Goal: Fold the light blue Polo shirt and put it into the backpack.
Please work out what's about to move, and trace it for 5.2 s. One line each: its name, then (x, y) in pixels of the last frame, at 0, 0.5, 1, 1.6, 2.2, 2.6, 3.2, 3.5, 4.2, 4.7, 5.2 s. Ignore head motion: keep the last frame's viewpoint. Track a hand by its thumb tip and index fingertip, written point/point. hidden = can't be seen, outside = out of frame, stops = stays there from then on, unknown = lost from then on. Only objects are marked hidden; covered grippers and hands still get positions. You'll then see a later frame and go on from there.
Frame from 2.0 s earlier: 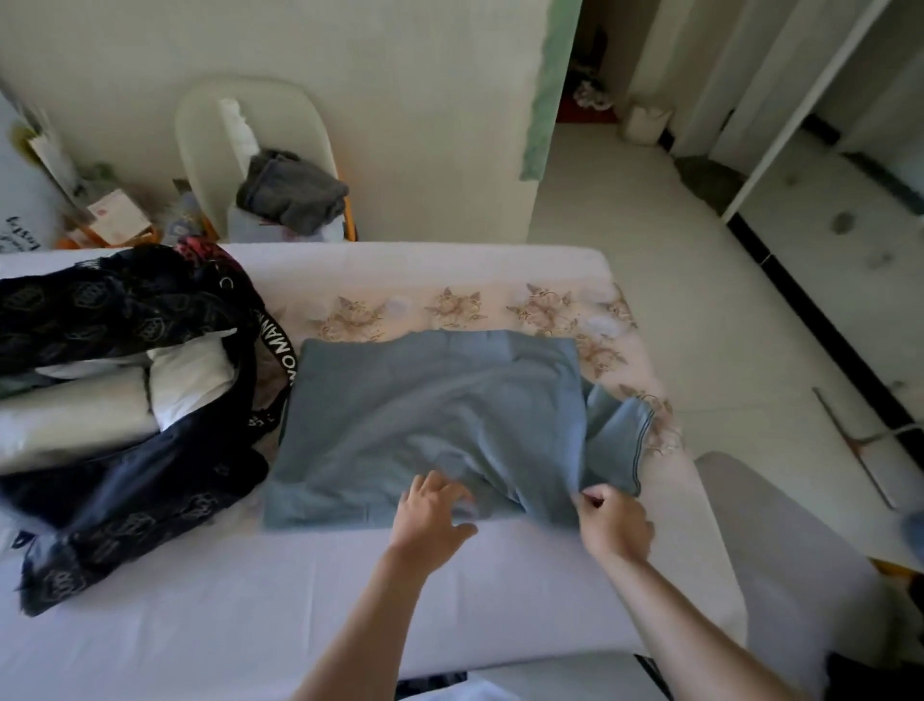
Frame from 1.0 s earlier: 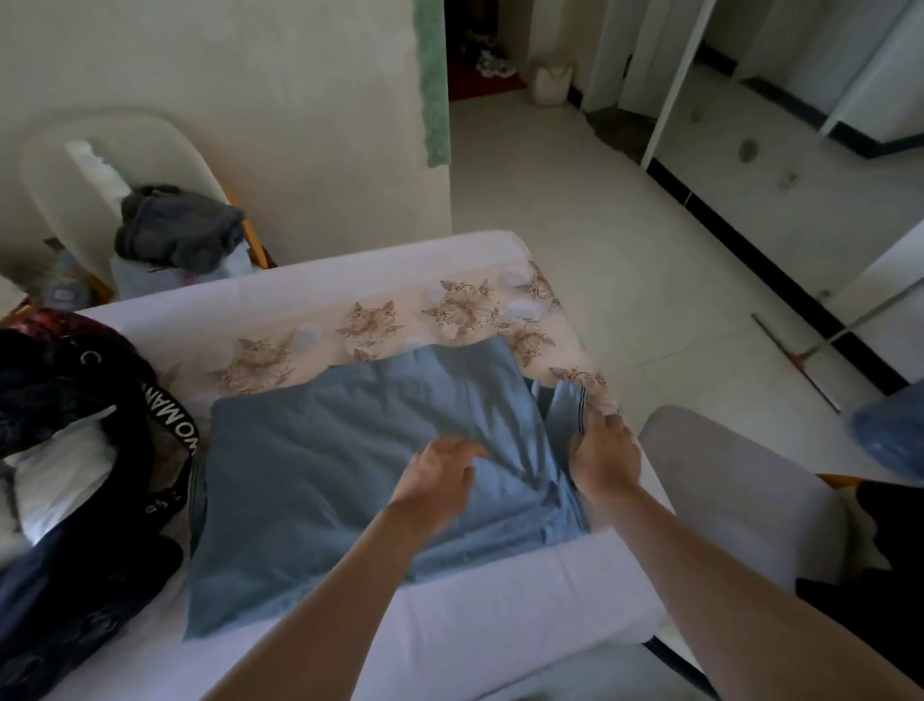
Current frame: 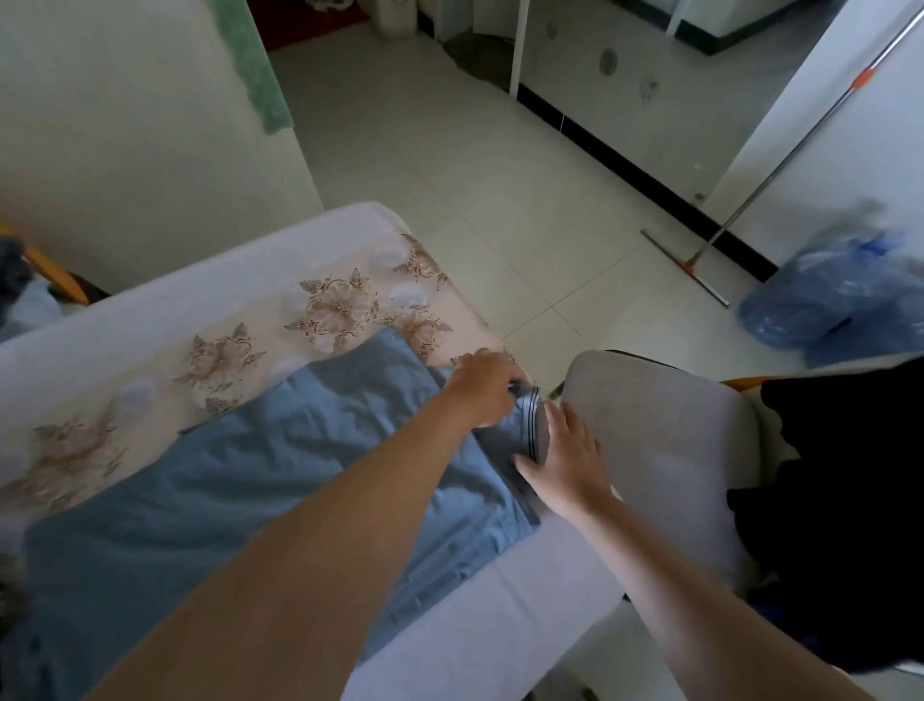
light blue polo shirt: (274, 484) (302, 559) (266, 482) (295, 553) (236, 590) (210, 574) (218, 574) (202, 581) (248, 637) (258, 642) (209, 697)
left hand: (512, 388)/(525, 388) (368, 430)/(403, 432) (411, 413)/(463, 385) (350, 398)/(377, 400) (222, 516)/(225, 489) (241, 528)/(228, 498) (215, 528)/(218, 492) (290, 616)/(271, 567) outside/(268, 644) outside outside
right hand: (515, 453)/(548, 400) (448, 509)/(469, 504) (475, 479)/(487, 453) (439, 490)/(450, 483) (328, 550)/(305, 505) (295, 484)/(277, 416) (287, 474)/(273, 425) (317, 560)/(300, 510) (338, 639)/(351, 594) (97, 696)/outside (18, 696)/outside

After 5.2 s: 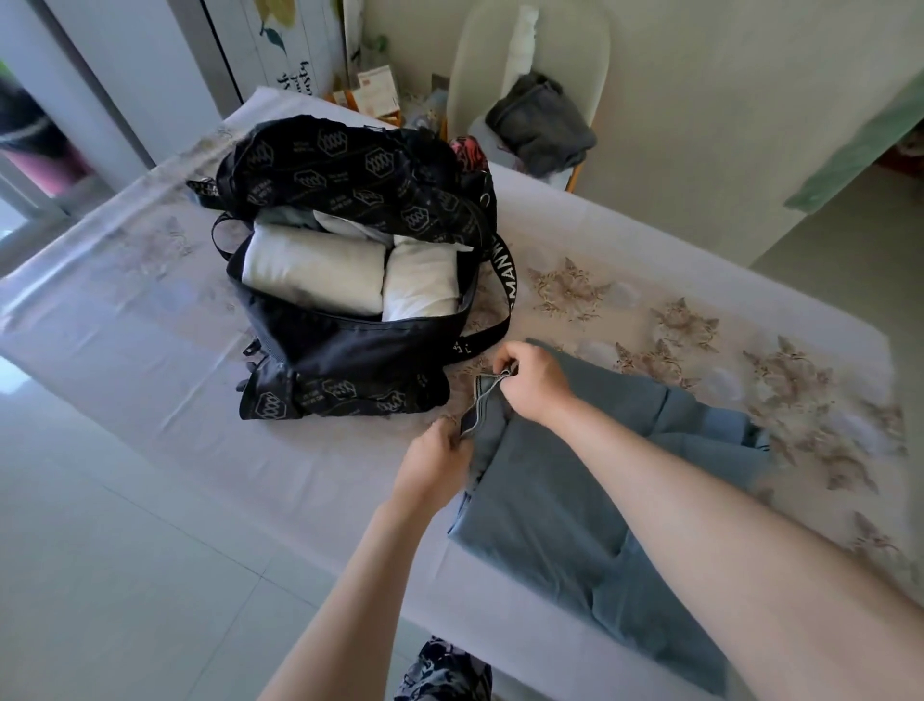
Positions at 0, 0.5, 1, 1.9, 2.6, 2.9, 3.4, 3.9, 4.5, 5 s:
light blue polo shirt: (585, 499) (604, 520) (603, 496) (689, 515) (671, 521) (674, 528) (683, 517) (662, 503) (686, 491) (677, 470)
left hand: (462, 445)/(453, 452) (521, 517)/(505, 523) (503, 481)/(490, 474) (686, 577)/(682, 585) (575, 614)/(594, 594) (605, 586)/(599, 580) (677, 546)/(689, 532) (623, 581)/(636, 500) (648, 434)/(651, 419) (684, 477)/(686, 429)
right hand: (516, 381)/(493, 372) (597, 449)/(556, 437) (538, 406)/(505, 401) (767, 572)/(729, 495) (630, 643)/(667, 572) (670, 648)/(657, 596) (716, 540)/(720, 570) (642, 577)/(682, 519) (740, 507)/(744, 490) (690, 477)/(703, 442)

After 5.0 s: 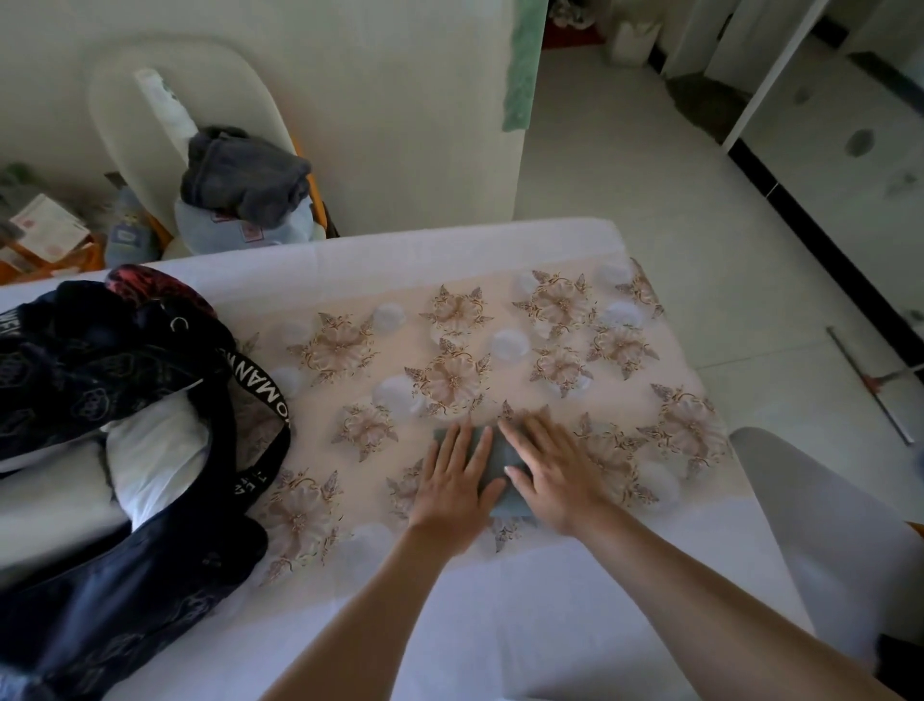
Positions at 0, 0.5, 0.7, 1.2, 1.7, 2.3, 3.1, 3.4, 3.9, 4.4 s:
light blue polo shirt: (497, 465) (489, 469) (491, 485) (437, 540) (431, 622) (456, 578) outside outside outside outside
black patterned backpack: (101, 484) (101, 484) (101, 484) (101, 484) (101, 484) (101, 484) (101, 484) (96, 495) (54, 510) (92, 491)
left hand: (499, 474)/(484, 424) (478, 447)/(445, 434) (464, 477)/(460, 461) (386, 546)/(424, 501) (422, 608)/(428, 580) (434, 621)/(436, 548) outside outside outside outside
right hand: (509, 464)/(508, 421) (513, 463)/(518, 417) (513, 485)/(515, 433) (492, 532)/(471, 488) (471, 577)/(456, 537) (492, 587)/(460, 531) (59, 495)/(44, 457) outside outside (16, 572)/(30, 554)

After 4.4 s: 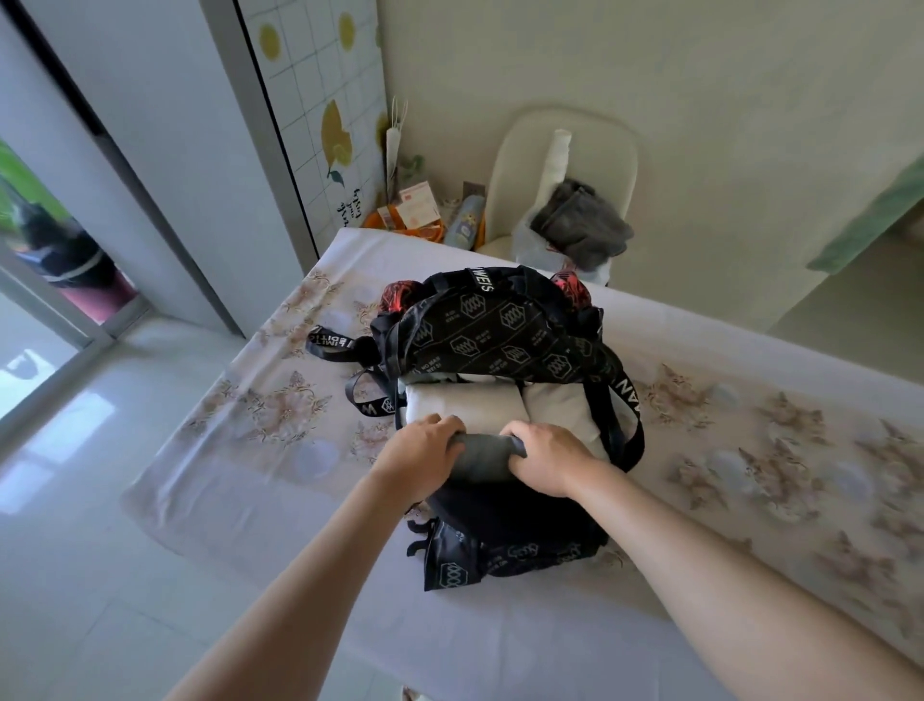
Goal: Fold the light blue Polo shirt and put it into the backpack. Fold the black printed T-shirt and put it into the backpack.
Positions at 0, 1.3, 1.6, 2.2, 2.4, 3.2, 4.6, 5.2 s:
left hand: (459, 443)/(462, 430) (453, 452)/(446, 391) (464, 438)/(454, 391) (797, 517)/(796, 503) outside outside unknown
right hand: (508, 458)/(503, 448) (479, 454)/(497, 397) (485, 448)/(498, 396) (851, 549)/(827, 545) outside outside unknown

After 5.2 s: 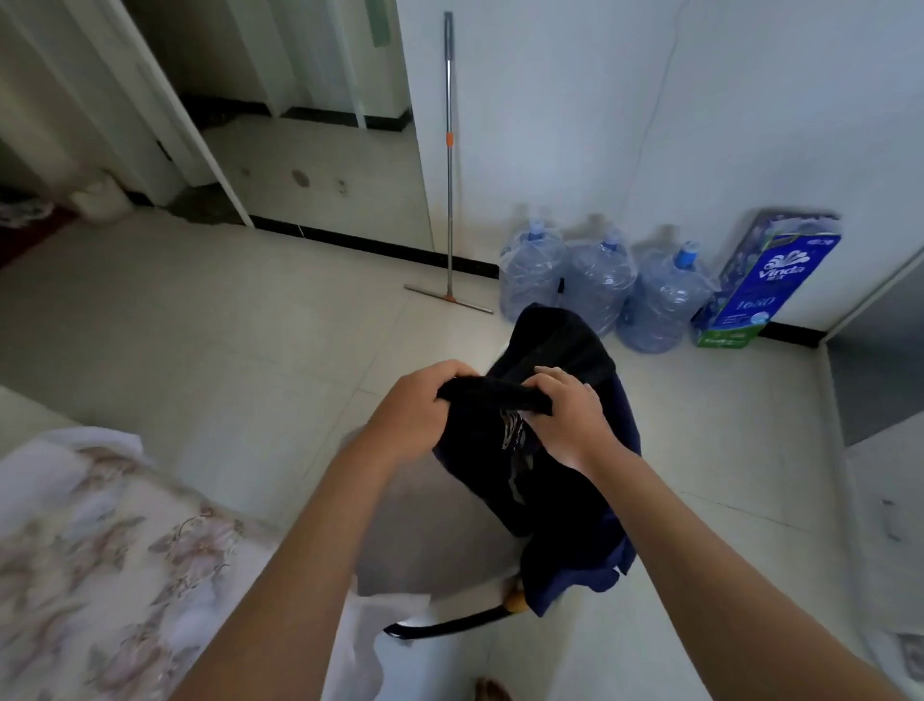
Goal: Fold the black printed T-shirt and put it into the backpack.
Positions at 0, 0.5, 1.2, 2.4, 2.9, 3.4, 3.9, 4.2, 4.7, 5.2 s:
black Superman T-shirt: (513, 441) outside outside outside outside outside outside outside outside outside
left hand: (438, 402)/(483, 380) outside outside outside outside outside outside outside outside outside
right hand: (518, 407)/(515, 392) (112, 500)/(76, 483) outside outside outside outside outside outside outside outside

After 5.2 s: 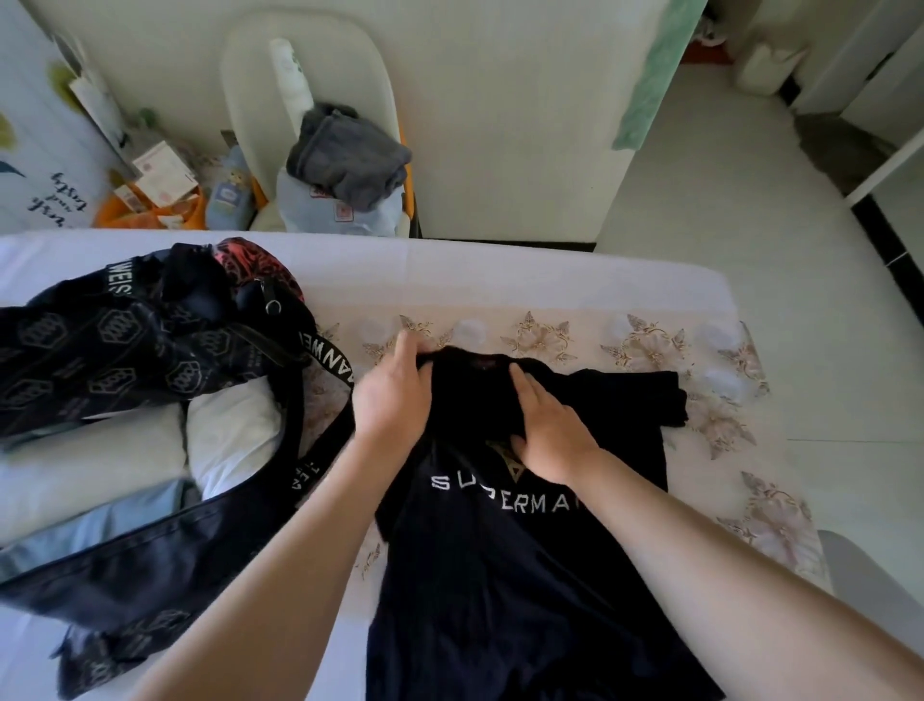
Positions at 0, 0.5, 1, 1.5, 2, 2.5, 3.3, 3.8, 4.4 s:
black Superman T-shirt: (513, 520) (525, 506) (532, 492) (521, 504) (536, 527) (520, 580) (530, 651) (547, 508) (532, 500)
left hand: (423, 361)/(417, 347) (460, 451)/(436, 412) (450, 410)/(420, 362) (454, 514)/(432, 453) (494, 586)/(489, 559) outside/(465, 685) (438, 651)/(441, 649) (517, 532)/(523, 505) (440, 570)/(440, 562)
right hand: (517, 439)/(512, 366) (571, 409)/(589, 376) (550, 446)/(564, 376) (540, 481)/(568, 423) (583, 592)/(590, 528) outside outside (603, 553)/(598, 494) (572, 587)/(543, 564)

